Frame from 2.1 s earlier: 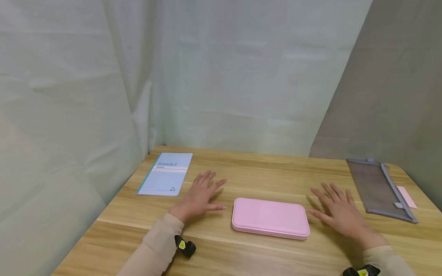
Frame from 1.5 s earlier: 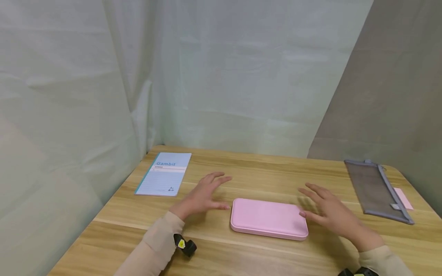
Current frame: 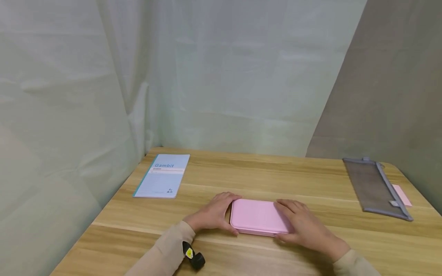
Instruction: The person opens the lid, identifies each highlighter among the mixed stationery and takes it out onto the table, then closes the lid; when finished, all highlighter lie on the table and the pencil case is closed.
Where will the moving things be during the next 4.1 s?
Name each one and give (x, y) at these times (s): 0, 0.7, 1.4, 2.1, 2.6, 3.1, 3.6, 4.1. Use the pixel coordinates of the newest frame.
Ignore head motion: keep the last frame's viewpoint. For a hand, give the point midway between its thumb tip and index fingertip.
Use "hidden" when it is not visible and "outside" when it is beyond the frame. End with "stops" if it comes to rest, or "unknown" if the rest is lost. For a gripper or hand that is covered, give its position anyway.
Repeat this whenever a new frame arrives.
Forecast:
right hand: (267, 219) (266, 219) (267, 218) (266, 218) (266, 217) (266, 213) (268, 205) (269, 193)

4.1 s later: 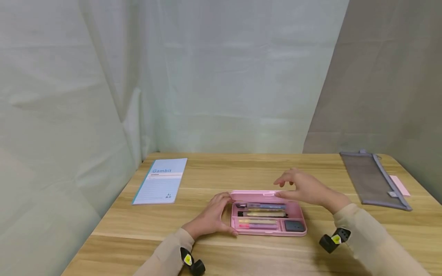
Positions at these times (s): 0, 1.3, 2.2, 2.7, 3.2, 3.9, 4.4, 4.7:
right hand: (268, 192) (272, 177) (270, 186) (269, 190) (268, 190) (273, 184) (282, 181) (283, 185)

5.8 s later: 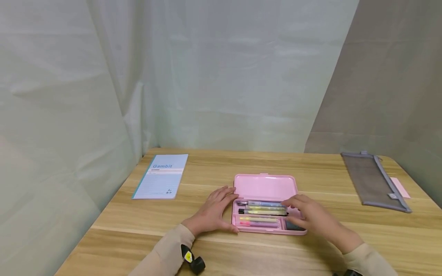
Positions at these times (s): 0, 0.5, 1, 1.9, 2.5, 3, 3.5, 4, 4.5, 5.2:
pale yellow highlighter: (265, 212) (265, 212) (266, 213) (271, 206) (288, 195) (306, 194) (322, 196) (324, 203) stops
right hand: (277, 213) (274, 214) (275, 216) (284, 208) (300, 199) (319, 198) (333, 201) (335, 206) stops

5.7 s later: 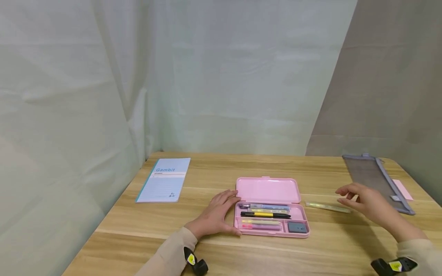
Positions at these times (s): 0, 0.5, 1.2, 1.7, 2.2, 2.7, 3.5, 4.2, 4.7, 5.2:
light blue highlighter: (269, 207) (269, 207) (269, 207) (269, 207) (269, 208) (269, 208) (285, 203) (301, 199) (312, 196) (323, 197)
right hand: (331, 198) (310, 197) (284, 206) (279, 212) (278, 212) (279, 213) (292, 208) (309, 203) (320, 202) (330, 202)

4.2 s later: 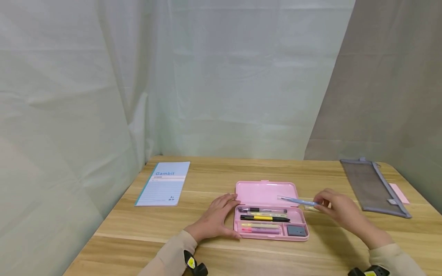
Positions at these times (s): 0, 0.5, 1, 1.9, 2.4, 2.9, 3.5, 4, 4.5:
light blue highlighter: (300, 202) (311, 199) (321, 200) (326, 202) (326, 203) (326, 205) (326, 206) (332, 207) (332, 207)
right hand: (308, 206) (318, 205) (329, 205) (335, 208) (334, 209) (333, 211) (332, 207) (328, 199) (321, 194)

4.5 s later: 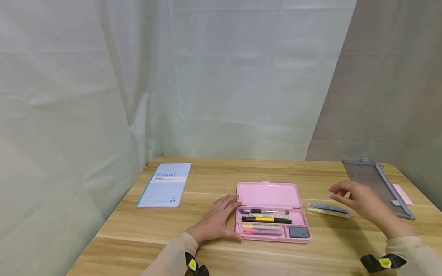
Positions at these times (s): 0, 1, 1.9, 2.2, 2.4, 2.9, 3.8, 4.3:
pale yellow highlighter: (269, 215) (269, 215) (269, 215) (269, 215) (270, 215) (270, 215) (276, 213) (284, 209)
right hand: (324, 196) (291, 214) (278, 222) (278, 221) (277, 220) (278, 221) (285, 213) (294, 210)

